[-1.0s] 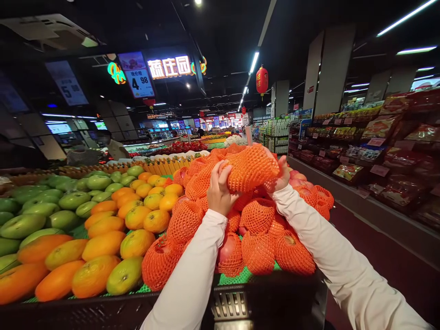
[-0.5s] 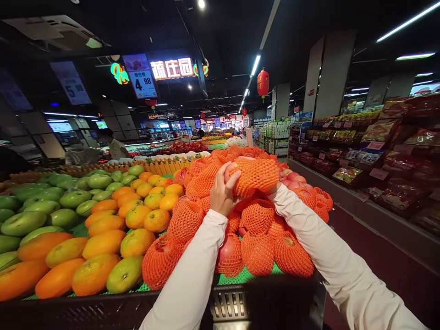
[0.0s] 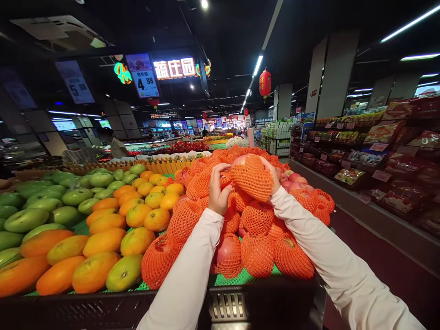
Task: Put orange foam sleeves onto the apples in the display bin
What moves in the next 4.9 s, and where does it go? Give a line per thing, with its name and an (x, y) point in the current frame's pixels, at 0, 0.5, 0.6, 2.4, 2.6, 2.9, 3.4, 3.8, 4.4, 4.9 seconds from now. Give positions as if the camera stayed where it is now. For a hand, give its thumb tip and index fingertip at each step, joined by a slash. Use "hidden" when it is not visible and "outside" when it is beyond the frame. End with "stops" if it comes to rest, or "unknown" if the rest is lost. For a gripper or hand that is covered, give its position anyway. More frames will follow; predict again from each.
red apple: (247, 172) (240, 180) (238, 182) (238, 178) (239, 179) (239, 179) (238, 183) (235, 180) (229, 175) (229, 175)
orange foam sleeve: (252, 178) (240, 181) (238, 184) (239, 178) (241, 179) (239, 180) (239, 184) (237, 181) (230, 175) (229, 174)
left hand: (234, 183)/(230, 167) (215, 172)/(213, 176) (213, 170)/(210, 176) unknown

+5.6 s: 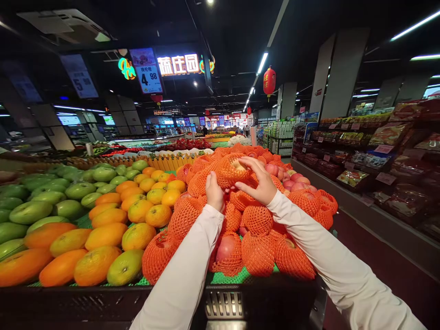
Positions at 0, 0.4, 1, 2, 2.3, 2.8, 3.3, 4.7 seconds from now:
red apple: (234, 171) (241, 173) (255, 161) (265, 160) (267, 160) hidden hidden hidden
orange foam sleeve: (232, 171) (238, 173) (253, 161) (264, 159) (267, 158) hidden hidden hidden
orange foam sleeve: hidden hidden hidden hidden hidden hidden (241, 174) (246, 160)
left hand: (214, 167)/(219, 171) (222, 166)/(224, 173) (220, 169)/(221, 174) (214, 174)/(210, 167) (217, 175)/(213, 168) (219, 173)/(216, 169) (226, 179)/(232, 171) (229, 180)/(232, 175)
right hand: (236, 183)/(238, 162) (232, 187)/(251, 154) (247, 167)/(266, 151) unknown

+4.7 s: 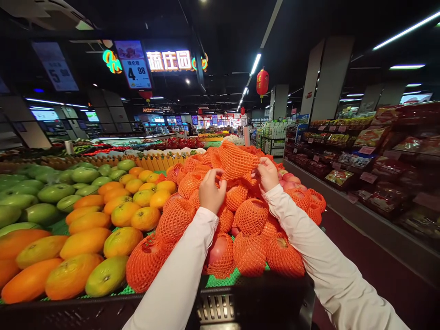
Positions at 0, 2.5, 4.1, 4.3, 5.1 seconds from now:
pink-red apple: hidden (214, 176) (228, 178) (228, 180) hidden
orange foam sleeve: (238, 160) (244, 196) (248, 201) (251, 201) (224, 182)
left hand: (221, 180)/(224, 175) (202, 165)/(216, 167) (228, 179)/(235, 168) (234, 187)/(238, 170) unknown
right hand: (253, 160)/(259, 162) (229, 178)/(243, 170) (236, 180)/(239, 178) (237, 180)/(238, 177) (240, 195)/(232, 164)

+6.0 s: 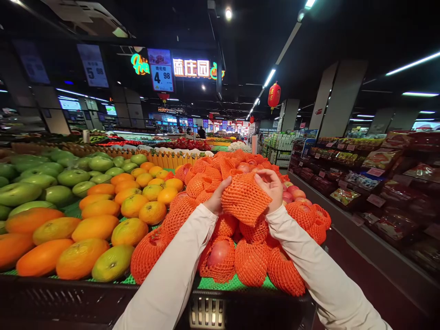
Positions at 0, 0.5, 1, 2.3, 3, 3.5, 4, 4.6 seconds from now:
pink-red apple: hidden hidden (236, 185) (247, 197) (252, 184) (251, 181) (247, 179) (246, 177)
orange foam sleeve: (245, 198) (244, 192) (242, 186) (251, 205) (250, 185) (251, 181) (247, 178) (246, 176)

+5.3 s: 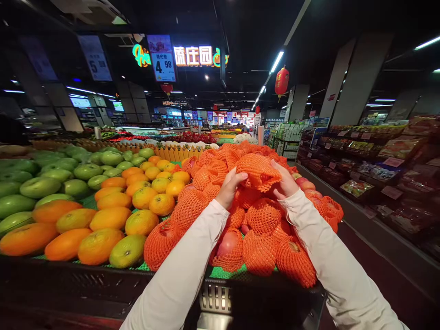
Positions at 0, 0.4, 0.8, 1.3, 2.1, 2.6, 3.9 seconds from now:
left hand: (247, 173)/(248, 173) (245, 172)/(245, 177) (249, 169)/(246, 171) (254, 175)/(249, 169) (234, 160)/(229, 167) (248, 167)/(237, 161) (261, 191)/(248, 161)

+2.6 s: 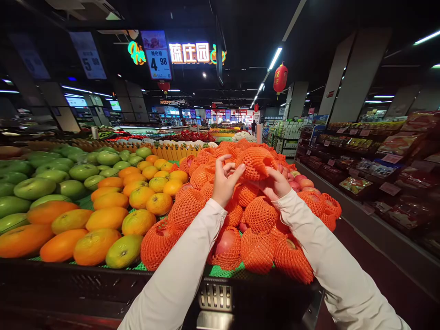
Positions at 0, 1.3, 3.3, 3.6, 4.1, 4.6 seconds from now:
pink-red apple: (254, 164) (252, 174) (210, 155) (204, 161) (181, 173) (181, 180)
orange foam sleeve: (254, 163) (255, 173) (211, 151) (204, 158) (181, 170) (182, 176)
orange foam sleeve: hidden hidden (270, 146) (269, 146) (261, 167) (264, 168)
left hand: (244, 165)/(233, 159) (259, 190)/(245, 159) (218, 156)/(215, 155) (216, 161)/(191, 156) (198, 175)/(179, 171) (201, 178)/(183, 176)
right hand: (261, 168)/(258, 156) (275, 157)/(259, 159) (276, 159)/(277, 155) (285, 163)/(279, 156) (272, 166)/(280, 164) (277, 167)/(284, 161)

